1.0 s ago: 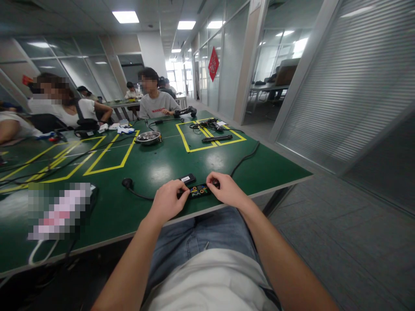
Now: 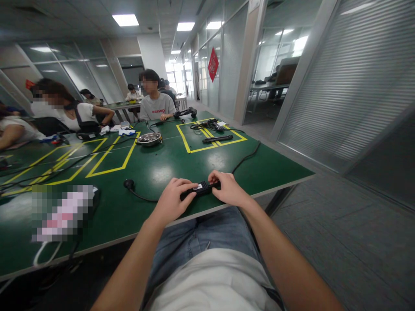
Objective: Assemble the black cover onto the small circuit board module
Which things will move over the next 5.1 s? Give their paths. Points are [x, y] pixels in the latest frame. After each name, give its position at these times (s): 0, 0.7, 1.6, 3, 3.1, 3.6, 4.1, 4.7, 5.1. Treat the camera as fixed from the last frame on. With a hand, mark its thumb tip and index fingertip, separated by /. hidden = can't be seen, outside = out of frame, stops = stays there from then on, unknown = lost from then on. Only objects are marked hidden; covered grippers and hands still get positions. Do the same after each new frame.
black cover with white label: [200, 187] [201, 188] [189, 181] [193, 181] [199, 187] [200, 189] [188, 181] stops
left hand: [194, 192]/[199, 186] [196, 195]/[200, 188] [187, 192]/[188, 195] [189, 186]/[192, 179] [191, 191]/[196, 186] [195, 194]/[199, 189] [182, 184]/[182, 182] [188, 193]/[187, 196] [187, 190]/[185, 197]

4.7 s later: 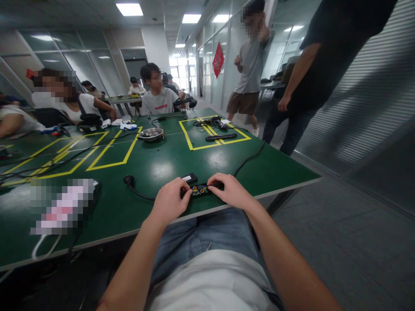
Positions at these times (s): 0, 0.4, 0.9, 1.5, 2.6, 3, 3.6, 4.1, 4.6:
black cover with white label: [189, 179] [189, 179] [189, 179] [197, 187] [188, 178] [188, 178] [187, 178] [198, 183] [200, 187]
left hand: [189, 191]/[188, 194] [188, 188]/[186, 195] [184, 182]/[188, 177] [189, 191]/[195, 189] [187, 191]/[186, 193] [185, 186]/[185, 193] [184, 185]/[188, 183] [191, 187]/[198, 182] [195, 192]/[201, 188]

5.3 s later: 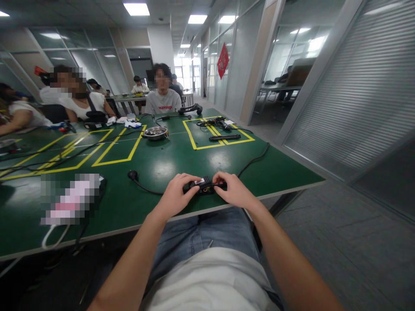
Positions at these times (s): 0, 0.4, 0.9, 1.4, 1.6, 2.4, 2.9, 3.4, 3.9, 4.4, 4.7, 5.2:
black cover with white label: [202, 182] [195, 178] [194, 177] [194, 177] [194, 178] [204, 185] [203, 185] [199, 180] [196, 178] stops
left hand: [196, 186]/[200, 182] [188, 182]/[190, 182] [190, 185]/[189, 191] [189, 182]/[192, 182] [186, 180]/[191, 176] [198, 190]/[203, 185] [197, 191]/[202, 187] [192, 186]/[195, 180] [190, 189]/[190, 192] [190, 187]/[190, 193] [190, 185]/[195, 183] [190, 182]/[195, 176]
right hand: [215, 188]/[213, 186] [211, 187]/[210, 188] [211, 185]/[210, 186] [212, 184]/[211, 187] [212, 185]/[211, 187] [215, 189]/[208, 177] [216, 191]/[208, 182] [215, 189]/[210, 184] stops

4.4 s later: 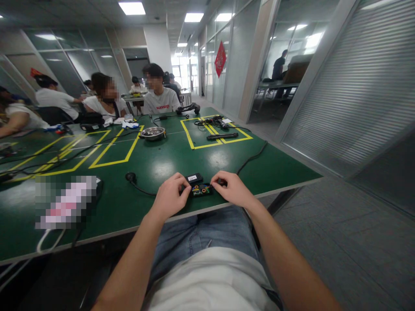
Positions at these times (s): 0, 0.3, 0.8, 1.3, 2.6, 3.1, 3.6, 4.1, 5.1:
black cover with white label: [195, 179] [195, 178] [194, 175] [203, 186] [195, 179] [195, 179] [191, 178] [202, 186] [192, 177]
left hand: [188, 187]/[188, 193] [188, 185]/[193, 183] [188, 182]/[193, 175] [196, 190]/[201, 186] [187, 186]/[187, 191] [187, 187]/[188, 191] [186, 181]/[189, 178] [196, 192]/[202, 187] [188, 187]/[188, 190]

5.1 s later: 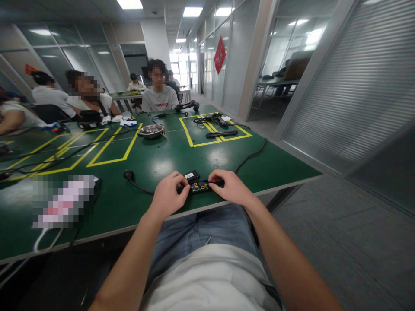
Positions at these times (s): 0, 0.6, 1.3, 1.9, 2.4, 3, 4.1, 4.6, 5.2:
black cover with white label: [191, 175] [191, 175] [200, 179] [202, 184] [191, 175] [192, 174] [189, 173] [186, 179] [202, 183]
left hand: [186, 185]/[187, 188] [187, 185]/[186, 191] [193, 183]/[199, 179] [198, 190]/[203, 185] [184, 179]/[187, 177] [189, 187]/[188, 192] [190, 180]/[192, 182] [185, 180]/[186, 177] [201, 188]/[205, 182]

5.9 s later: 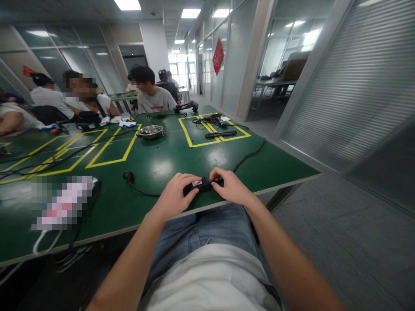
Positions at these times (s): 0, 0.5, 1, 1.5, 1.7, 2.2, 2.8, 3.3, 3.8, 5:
black cover with white label: [198, 182] [188, 175] [189, 175] [189, 175] [189, 176] [199, 178] [201, 184] [189, 175] [191, 176] [194, 173]
left hand: [196, 187]/[201, 181] [185, 183]/[186, 186] [188, 185]/[187, 190] [187, 187]/[188, 192] [186, 183]/[191, 182] [194, 184]/[200, 177] [198, 191]/[203, 186] [183, 180]/[185, 178] [189, 187]/[190, 190] [189, 179]/[193, 174]

